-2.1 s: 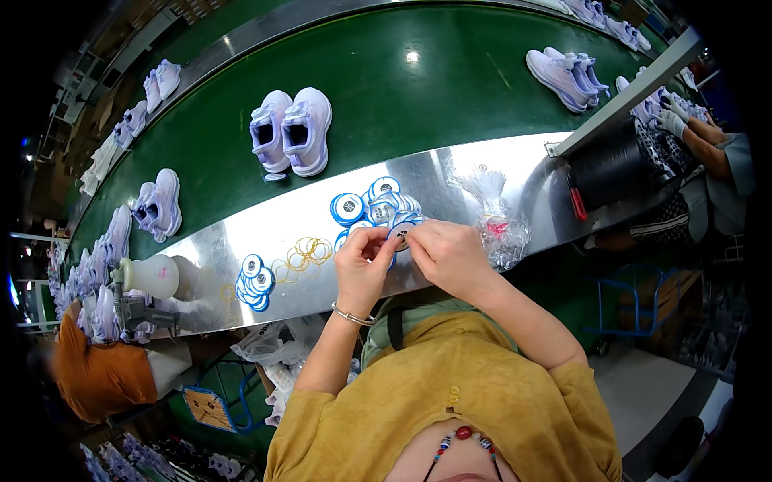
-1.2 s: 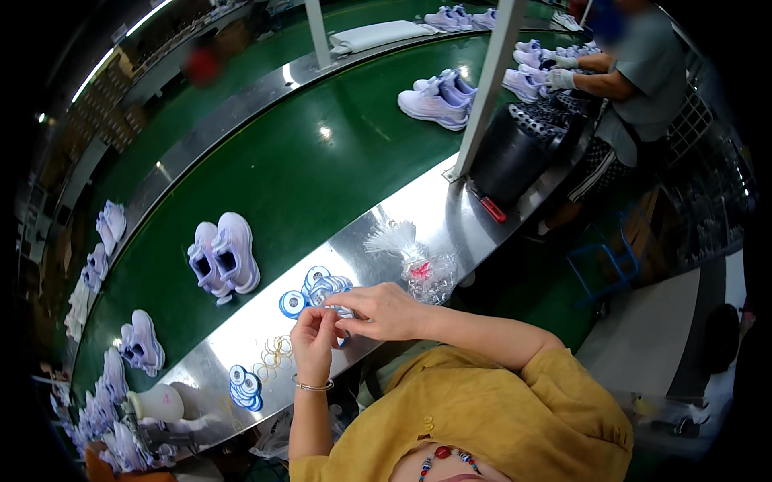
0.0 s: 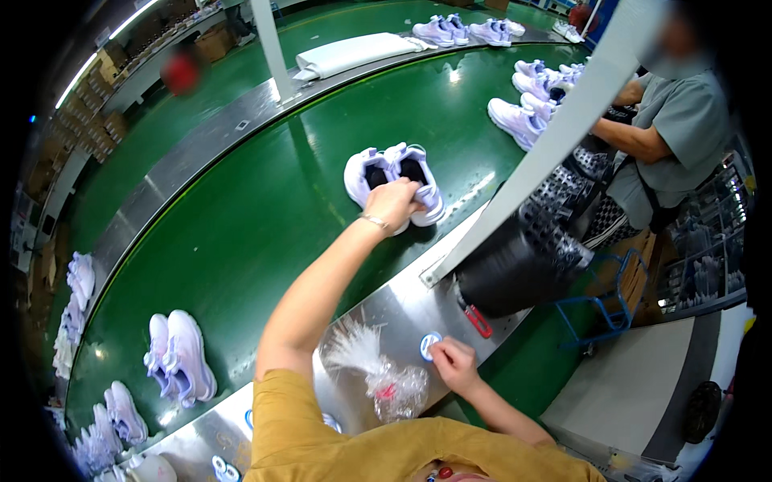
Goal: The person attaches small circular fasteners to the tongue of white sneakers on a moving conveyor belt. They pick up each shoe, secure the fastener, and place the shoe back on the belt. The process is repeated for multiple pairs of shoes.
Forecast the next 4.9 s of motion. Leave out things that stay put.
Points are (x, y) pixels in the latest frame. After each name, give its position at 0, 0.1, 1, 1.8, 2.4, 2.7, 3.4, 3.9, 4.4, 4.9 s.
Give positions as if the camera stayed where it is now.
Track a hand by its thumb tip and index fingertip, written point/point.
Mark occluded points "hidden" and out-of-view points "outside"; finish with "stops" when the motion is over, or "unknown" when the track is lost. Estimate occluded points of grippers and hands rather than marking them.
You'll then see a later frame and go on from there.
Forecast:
white and lavender sneaker: (369, 183) (345, 208) (320, 252) (317, 258) (309, 269) (307, 262) (301, 270) (301, 270) (301, 270) (302, 276)
white and lavender sneaker: (416, 183) (390, 213) (316, 294) stops
round blue and white tag: (431, 347) (432, 344) (369, 281) (355, 283) (336, 314) (336, 310) (330, 315) stops
left hand: (420, 208)/(413, 198) (386, 240)/(384, 227) (337, 291)/(335, 288) (331, 295)/(333, 294) (315, 291)/(317, 288) (327, 284)/(328, 286) (316, 296)/(318, 283) (318, 303)/(314, 278) (316, 301)/(305, 277) (286, 262)/(301, 253)
right hand: (433, 349)/(434, 350) (433, 347)/(434, 348) (370, 293)/(376, 289) (367, 291)/(366, 291) (341, 287)/(337, 279) (337, 279)/(333, 276) (325, 289)/(328, 290) (322, 296)/(326, 295) (320, 302)/(322, 300) (323, 263)/(319, 247)

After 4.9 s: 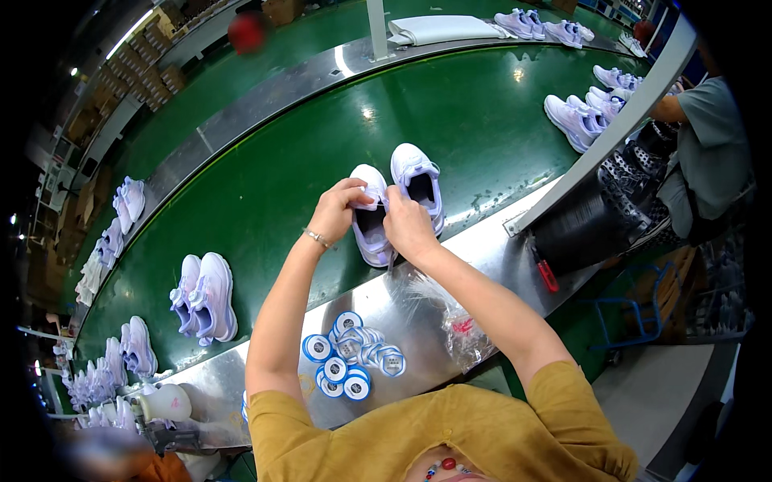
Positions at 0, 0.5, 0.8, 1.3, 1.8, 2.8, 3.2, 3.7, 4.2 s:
white and lavender sneaker: (372, 217) (370, 225) (368, 227) (363, 223) (358, 221) (348, 231) (347, 233) (341, 234) (332, 238)
left hand: (353, 205)/(370, 198) (359, 225)/(356, 178) (364, 222)/(336, 180) (356, 227)/(353, 206) (345, 237)/(351, 208) (354, 222)/(354, 209) (355, 223)/(349, 217) (350, 221)/(337, 218) (340, 227)/(333, 222)
right hand: (391, 212)/(390, 195) (393, 218)/(382, 204) (363, 215)/(352, 200) (370, 232)/(364, 220) (368, 235)/(368, 230) (359, 249)/(352, 232) (355, 251)/(349, 233) (351, 254)/(344, 237) (345, 259)/(337, 242)

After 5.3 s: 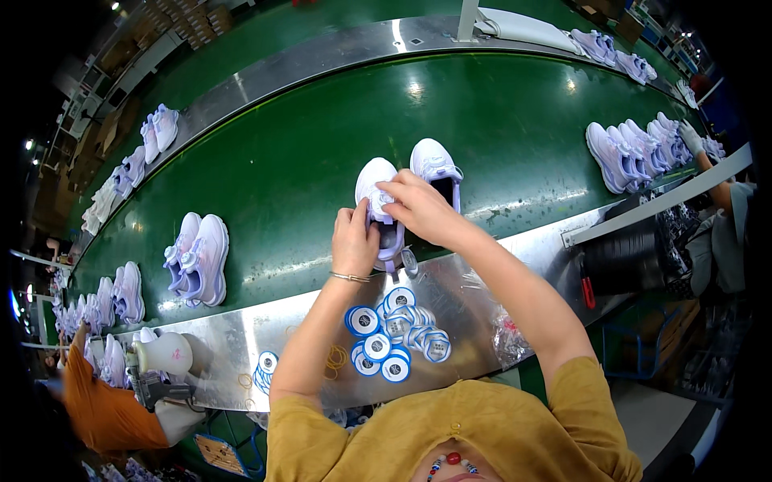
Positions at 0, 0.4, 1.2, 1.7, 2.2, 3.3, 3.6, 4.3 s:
white and lavender sneaker: (380, 211) (374, 211) (367, 215) (364, 217) (353, 204) (289, 216) stops
white and lavender sneaker: (437, 175) (437, 175) (437, 175) (417, 192) (433, 197) (416, 198) (412, 195) (405, 198)
left hand: (372, 226)/(364, 198) (373, 224)/(374, 220) (360, 228)/(362, 225) (355, 217)/(347, 196) (352, 187)/(339, 187) (413, 204)/(422, 195) (399, 205)/(404, 194) (419, 187)/(411, 180)
right hand: (388, 206)/(381, 189) (377, 214)/(372, 196) (364, 212)/(369, 197) (431, 237)/(432, 221) (467, 237)/(454, 220) (452, 205)/(447, 192) (419, 208)/(424, 206) (411, 215)/(414, 217)

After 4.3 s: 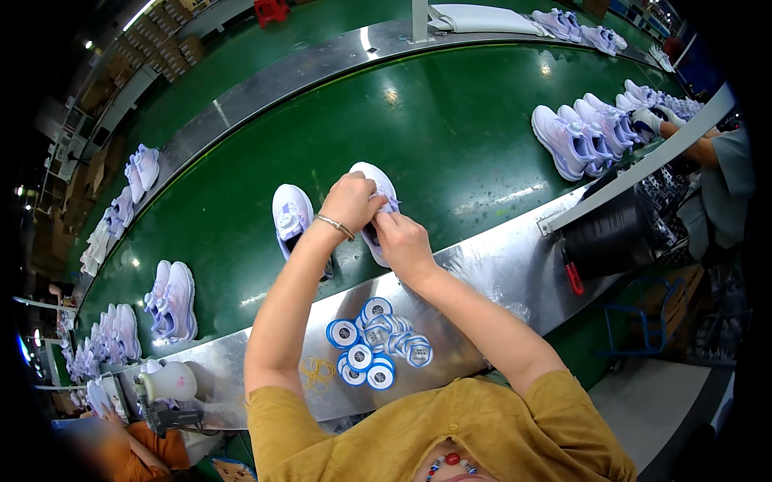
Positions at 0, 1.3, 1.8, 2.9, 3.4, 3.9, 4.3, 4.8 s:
white and lavender sneaker: (378, 211) (358, 215) (352, 217) (340, 228) (332, 230) (324, 232) (324, 230) (319, 236)
left hand: (384, 198)/(376, 192) (362, 211)/(358, 204) (355, 216)/(355, 201) (332, 243)/(332, 231) (331, 249)/(328, 233) (328, 253)/(324, 237) (326, 252)/(322, 236) (319, 255)/(316, 241)
right hand: (379, 225)/(381, 226) (359, 235)/(359, 233) (351, 237)/(351, 235) (335, 223)/(327, 210) (318, 231)/(327, 213) (320, 220)/(333, 218) (326, 223)/(313, 210) (318, 234)/(318, 222)

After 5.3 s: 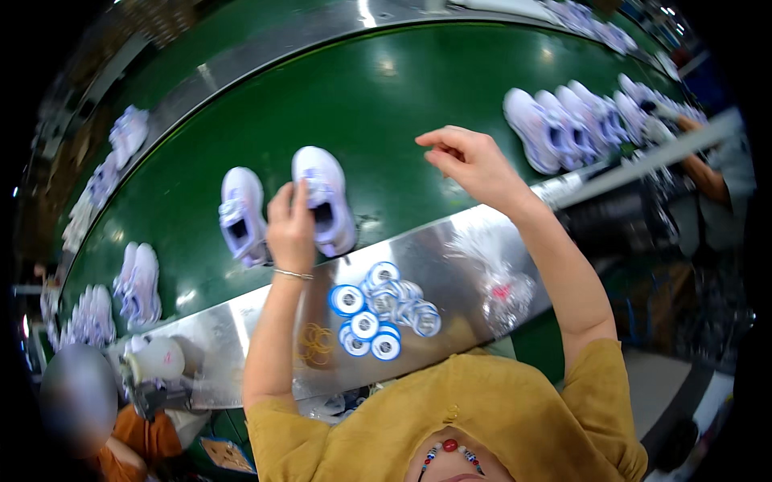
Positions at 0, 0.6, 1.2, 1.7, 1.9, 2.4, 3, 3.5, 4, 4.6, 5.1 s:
white and lavender sneaker: (323, 200) (257, 198) stops
round blue and white tag: hidden hidden hidden hidden hidden hidden hidden (398, 337) (398, 337) (386, 334) (378, 333)
clear plastic loop fastener: hidden hidden (478, 218) (560, 195) (515, 240) (497, 270) (441, 307) (436, 316) (432, 364) (438, 336) (432, 331)
left hand: (302, 207)/(304, 181) (388, 243)/(396, 223) (501, 293)/(498, 265) (506, 294)/(502, 262) (497, 297)/(502, 273) (426, 315)/(423, 298) (433, 307)/(424, 308) (439, 323)/(434, 319) (427, 363)/(428, 367) (391, 329)/(380, 339) (379, 323)/(378, 328)
right hand: (428, 155)/(421, 142) (488, 270)/(492, 254) (481, 210)/(483, 213) (574, 185)/(565, 185) (518, 235)/(513, 238) (501, 272)/(501, 271) (451, 310)/(452, 309) (444, 317)/(443, 312) (437, 372)/(443, 364) (443, 343)/(450, 342) (438, 338)/(443, 338)

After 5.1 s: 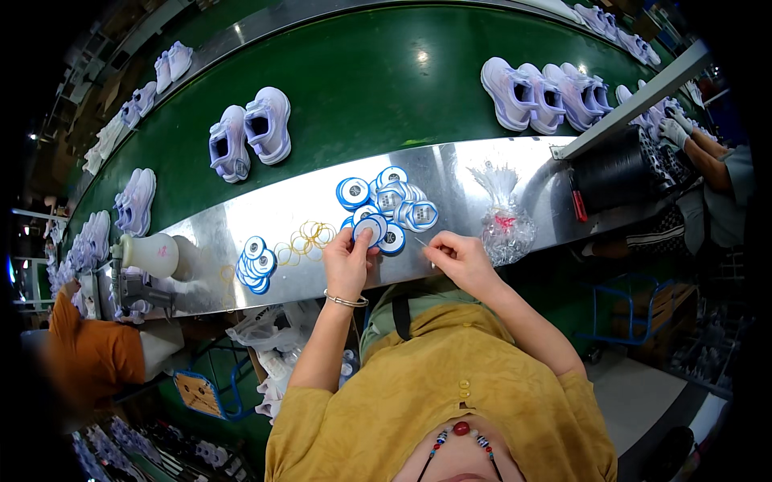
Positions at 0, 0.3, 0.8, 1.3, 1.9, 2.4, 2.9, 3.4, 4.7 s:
round blue and white tag: (368, 233) (369, 236) (398, 216) (433, 212) (498, 174) (534, 136) (534, 126) (504, 124) (499, 128)
clear plastic loop fastener: (422, 243) (419, 243) (417, 224) (434, 206) (489, 165) (518, 130) (508, 125) (491, 125) (496, 119)
left hand: (371, 229)/(370, 237) (372, 235)/(370, 238) (397, 215)/(400, 215) (419, 202)/(425, 200) (488, 163)/(484, 160) (505, 125)/(495, 120) (493, 124)/(489, 124) (484, 121)/(482, 122) (487, 117)/(485, 118)
right hand: (428, 251)/(433, 254) (426, 251)/(432, 254) (424, 227)/(430, 233) (438, 211)/(439, 213) (490, 175)/(487, 173) (526, 139)/(527, 138) (522, 138)/(521, 136) (504, 132)/(500, 125) (503, 118)/(502, 119)

